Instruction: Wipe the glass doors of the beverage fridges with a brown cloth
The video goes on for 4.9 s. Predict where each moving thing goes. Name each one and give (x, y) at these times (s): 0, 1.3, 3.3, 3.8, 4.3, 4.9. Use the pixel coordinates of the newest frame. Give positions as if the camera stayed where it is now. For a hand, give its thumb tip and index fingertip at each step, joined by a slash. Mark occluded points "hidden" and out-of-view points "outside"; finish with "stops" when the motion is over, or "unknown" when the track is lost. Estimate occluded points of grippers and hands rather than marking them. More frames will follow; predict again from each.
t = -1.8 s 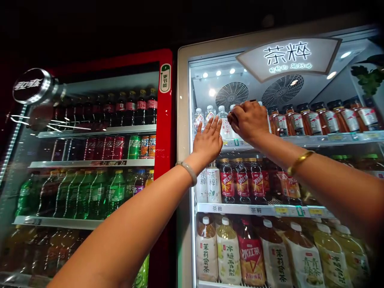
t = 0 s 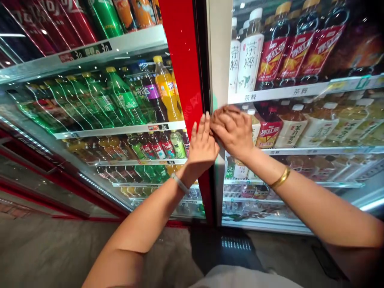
brown cloth: (226, 110) (223, 171) hidden hidden hidden hidden
white-framed glass fridge door: (300, 120) (312, 123) hidden hidden hidden hidden
left hand: (215, 141)/(215, 123) (218, 173)/(218, 163) unknown
right hand: (217, 131)/(209, 125) (222, 175)/(220, 171) unknown

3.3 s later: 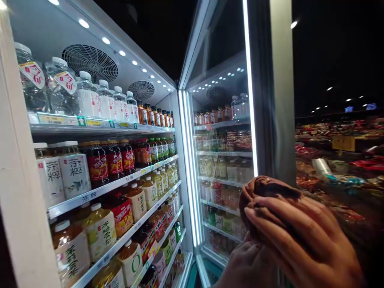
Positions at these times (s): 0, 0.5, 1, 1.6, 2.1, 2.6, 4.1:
brown cloth: (265, 192) (260, 145) (263, 119) (261, 101) (257, 82) (253, 76) (225, 96)
white-framed glass fridge door: (231, 160) (235, 157) (238, 155) stops
right hand: (270, 233)/(247, 219) (259, 167)/(246, 159) (265, 133)/(255, 129) (259, 110)/(256, 101) (254, 90)/(254, 84) (251, 79)/(251, 74) (220, 97)/(223, 94)

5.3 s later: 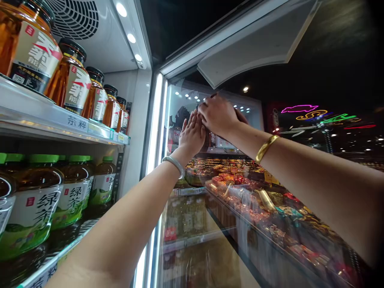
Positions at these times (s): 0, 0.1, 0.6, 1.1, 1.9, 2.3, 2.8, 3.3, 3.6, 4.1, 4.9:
brown cloth: (207, 108) (206, 113) (202, 121) (214, 133) (212, 145) (224, 134) (252, 138) (297, 153) (330, 135) outside outside
left hand: (202, 128)/(201, 113) (198, 130)/(198, 116) (197, 136)/(195, 122) (201, 153)/(200, 136) (204, 162)/(202, 144) (209, 160)/(207, 141) (240, 162)/(236, 139) (272, 173)/(265, 144) (290, 174)/(280, 145) (346, 197)/(328, 159) outside
right hand: (203, 114)/(204, 113) (200, 124)/(200, 122) (198, 133)/(195, 130) (207, 144)/(203, 140) (206, 160)/(201, 157) (219, 153)/(213, 149) (249, 160)/(238, 156) (288, 177)/(272, 170) (320, 163)/(304, 155) (369, 190)/(358, 177) outside

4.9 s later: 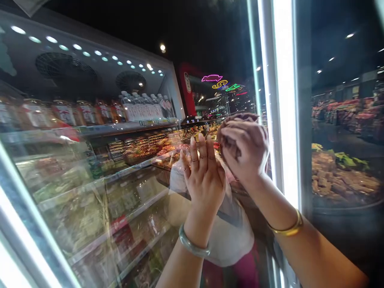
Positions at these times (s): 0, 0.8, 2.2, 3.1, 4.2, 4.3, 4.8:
brown cloth: (235, 122) (251, 165) (229, 190) (216, 207) (209, 201) (204, 201) (194, 195)
left hand: (216, 163)/(209, 140) (233, 193)/(229, 170) (210, 220)/(204, 196) (188, 231)/(186, 206) (193, 234)/(190, 210) (194, 234)/(190, 211) (188, 229)/(184, 207)
right hand: (228, 145)/(226, 136) (245, 176)/(248, 166) (227, 205)/(226, 199) (216, 216)/(214, 216) (205, 215)/(204, 213) (199, 214)/(198, 211) (193, 214)/(190, 209)

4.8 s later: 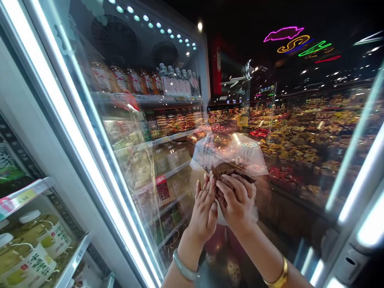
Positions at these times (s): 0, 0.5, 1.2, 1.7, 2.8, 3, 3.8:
brown cloth: (227, 173) (215, 173) (216, 191) (195, 188) (157, 186) (154, 201) (171, 222)
left hand: (214, 203)/(213, 181) (196, 193)/(194, 172) (184, 198)/(183, 178) (168, 199)/(168, 180) (147, 203)/(144, 186) (139, 205)/(136, 189) unknown
right hand: (222, 191)/(220, 185) (209, 191)/(206, 185) (206, 199)/(202, 194) (185, 199)/(180, 194) (147, 204)/(143, 199) (147, 212)/(142, 208) (168, 239)/(160, 237)

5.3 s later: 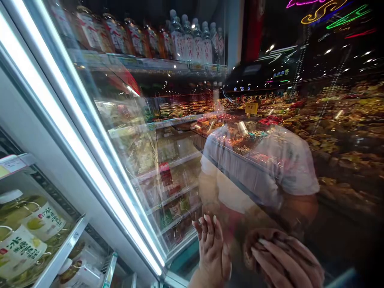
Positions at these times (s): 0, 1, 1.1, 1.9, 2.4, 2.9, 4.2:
brown cloth: (264, 242) (333, 251) (341, 253) outside outside outside (252, 280)
left hand: (220, 244)/(217, 223) (262, 259)/(260, 238) (267, 261)/(265, 239) outside/(330, 267) outside outside/(294, 287) outside/(234, 267)

